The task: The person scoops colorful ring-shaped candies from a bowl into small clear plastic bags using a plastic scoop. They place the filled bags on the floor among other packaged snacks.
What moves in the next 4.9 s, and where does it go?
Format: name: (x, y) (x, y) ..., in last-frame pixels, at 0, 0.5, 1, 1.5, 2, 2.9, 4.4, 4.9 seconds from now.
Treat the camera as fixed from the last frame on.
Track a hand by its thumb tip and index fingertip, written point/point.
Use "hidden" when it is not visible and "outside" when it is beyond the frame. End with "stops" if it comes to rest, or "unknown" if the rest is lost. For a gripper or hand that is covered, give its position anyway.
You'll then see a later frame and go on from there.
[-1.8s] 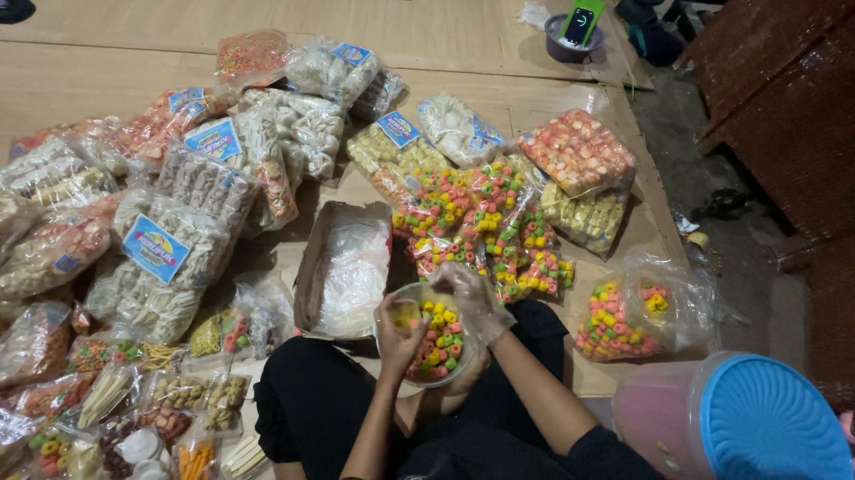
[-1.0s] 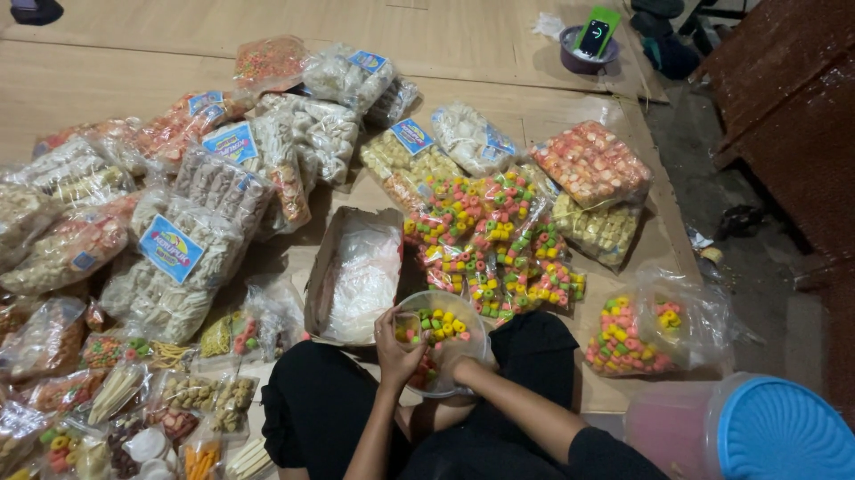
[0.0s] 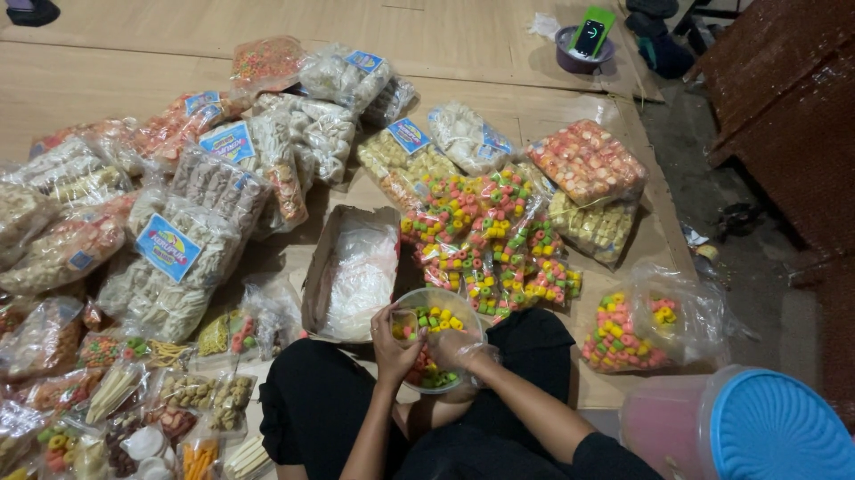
small clear plastic bag: (405, 325) (422, 324) (434, 320) (435, 320) (407, 320) (408, 322) (406, 321) (414, 322)
left hand: (426, 331)/(394, 305) (443, 334)/(419, 300) (456, 328)/(429, 293) (454, 328)/(427, 296) (423, 317)/(394, 293) (425, 319)/(396, 294) (426, 319)/(396, 294) (431, 323)/(405, 295)
right hand: (427, 360)/(433, 354) (441, 284)/(443, 272) (450, 270)/(447, 272) (458, 268)/(446, 282) (433, 317)/(433, 320) (416, 375)/(422, 366) (449, 365)/(452, 360) (430, 303)/(431, 295)

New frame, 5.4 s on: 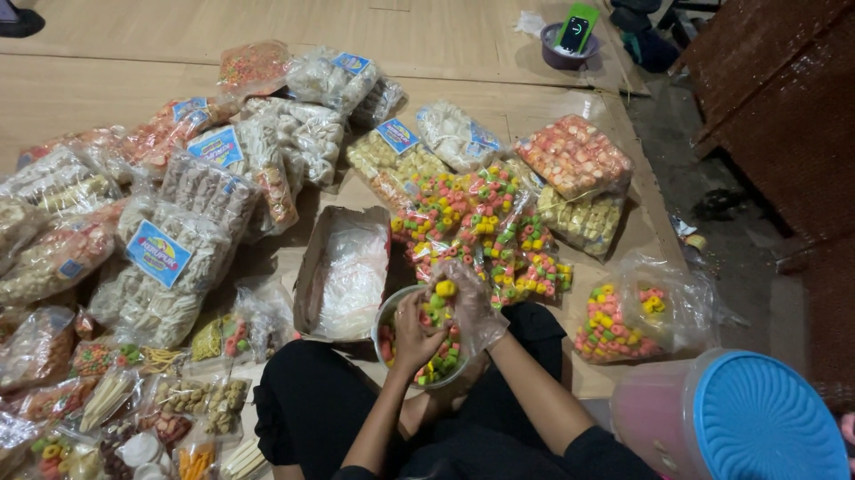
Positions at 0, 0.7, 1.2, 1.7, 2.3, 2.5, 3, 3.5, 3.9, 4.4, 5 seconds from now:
small clear plastic bag: (432, 315) (424, 317) (421, 317) (416, 322) (416, 326) (417, 325) (414, 324) (417, 325) stops
left hand: (453, 323)/(425, 292) (440, 321)/(413, 289) (438, 327)/(411, 285) (438, 331)/(403, 289) (441, 342)/(422, 310) (436, 337)/(419, 308) (432, 335)/(418, 307) (436, 338)/(422, 308) (434, 335)/(419, 307) (439, 337)/(420, 309) (413, 314)/(408, 305)
right hand: (446, 264)/(437, 272) (424, 282)/(427, 286) (432, 294)/(434, 295) (431, 306)/(432, 305) (428, 314)/(428, 310) (430, 315)/(426, 309) (431, 325)/(428, 313) (417, 329)/(416, 310) (415, 329)/(413, 308) (423, 323)/(428, 320) (426, 317)/(432, 297)

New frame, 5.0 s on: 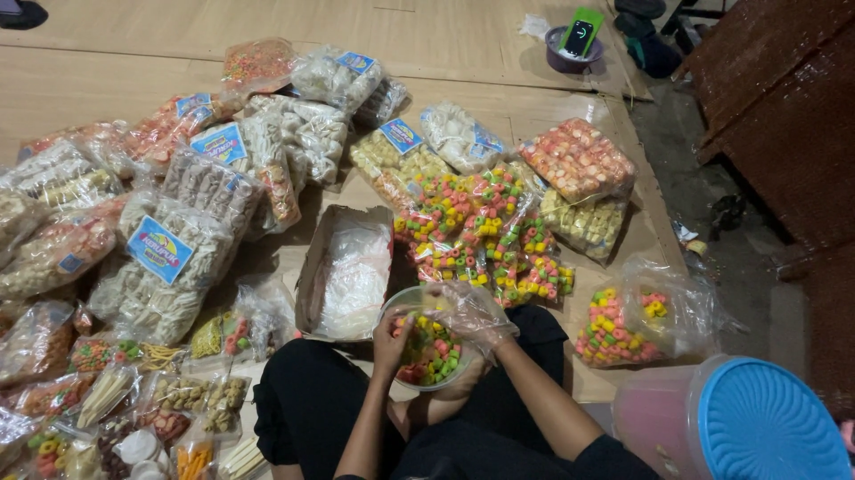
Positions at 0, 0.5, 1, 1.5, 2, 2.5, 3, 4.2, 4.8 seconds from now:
left hand: (414, 314)/(409, 305) (418, 316)/(415, 306) (421, 322)/(405, 302) (430, 329)/(408, 304) (424, 322)/(405, 303) (420, 315)/(411, 305) (429, 311)/(421, 308) (420, 316)/(420, 313) (422, 315)/(417, 315)
right hand: (427, 317)/(434, 297) (429, 315)/(430, 311) (435, 315)/(430, 313) (414, 326)/(429, 313) (425, 319)/(432, 307) (463, 306)/(459, 306) (462, 317)/(462, 313) (443, 310)/(443, 303) (445, 312)/(449, 289)

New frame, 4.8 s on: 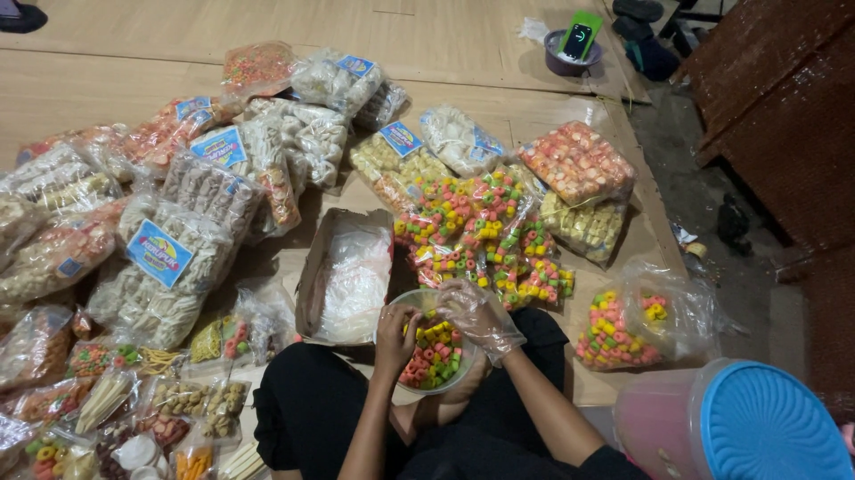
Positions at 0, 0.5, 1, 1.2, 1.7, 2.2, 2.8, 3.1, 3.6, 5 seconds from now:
small clear plastic bag: (430, 329) (431, 328) (428, 328) (428, 329) (426, 328) (426, 328) (427, 325) (427, 327) (431, 326) (517, 277)
left hand: (421, 314)/(416, 315) (424, 316)/(418, 316) (417, 318)/(413, 319) (416, 318)/(413, 319) (418, 320)/(411, 318) (418, 320)/(412, 319) (421, 321)/(418, 319) (425, 323)/(420, 319) (419, 322)/(417, 319) (404, 321)/(400, 329)
right hand: (444, 311)/(448, 289) (435, 313)/(439, 307) (440, 309)/(442, 302) (435, 314)/(440, 303) (439, 313)/(443, 306) (435, 322)/(439, 308) (451, 300)/(445, 296) (432, 322)/(435, 314) (439, 318)/(443, 312) (520, 257)/(520, 246)

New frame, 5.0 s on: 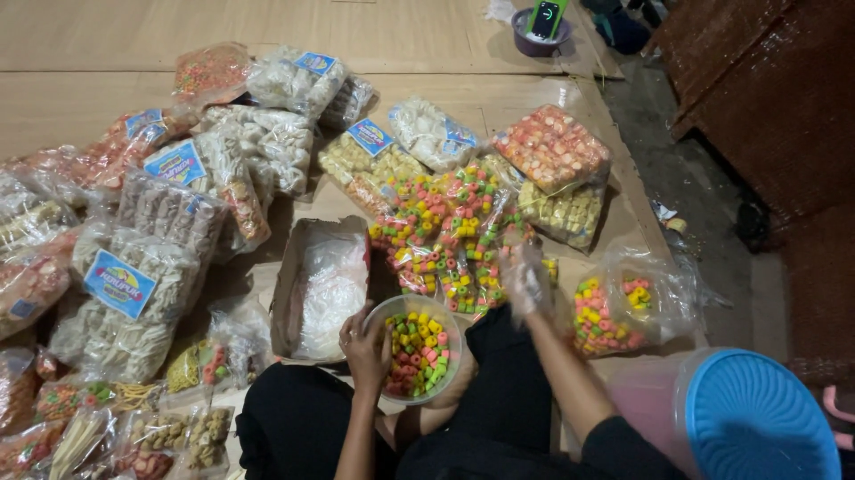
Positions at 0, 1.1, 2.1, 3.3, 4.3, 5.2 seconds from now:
small clear plastic bag: hidden (326, 300) (393, 300) (400, 301) (404, 302) (407, 307)
left hand: (389, 325)/(385, 333) (332, 319)/(326, 309) (396, 326)/(384, 309) (406, 329)/(397, 311) (412, 329)/(403, 310) (416, 341)/(418, 332)
right hand: (500, 251)/(500, 240) (413, 341)/(412, 313) (415, 332)/(417, 324) (409, 335)/(420, 326) (427, 324)/(430, 323) (430, 328)/(428, 316)

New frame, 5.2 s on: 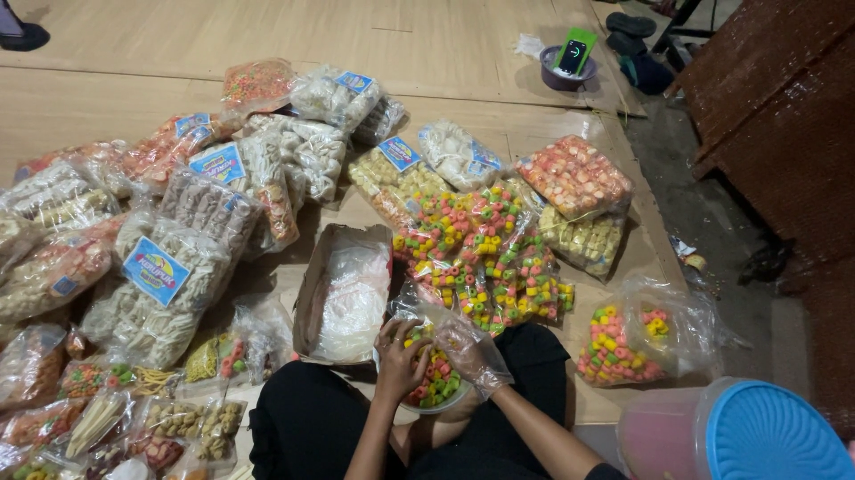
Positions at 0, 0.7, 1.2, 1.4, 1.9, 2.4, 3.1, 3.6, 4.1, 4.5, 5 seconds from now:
small clear plastic bag: (421, 317) (424, 324) (425, 326) (426, 326) (424, 328) (425, 330) (427, 331) (427, 331) (432, 335) stops
right hand: (441, 340)/(440, 329) (439, 340)/(440, 333) (436, 339)/(438, 334) (434, 341)/(437, 336) (433, 339)/(438, 336) (430, 340)/(438, 339) (432, 338)/(436, 338) (432, 337)/(434, 336) (430, 340)/(433, 336) (438, 341)/(441, 341) (432, 355)/(438, 356)

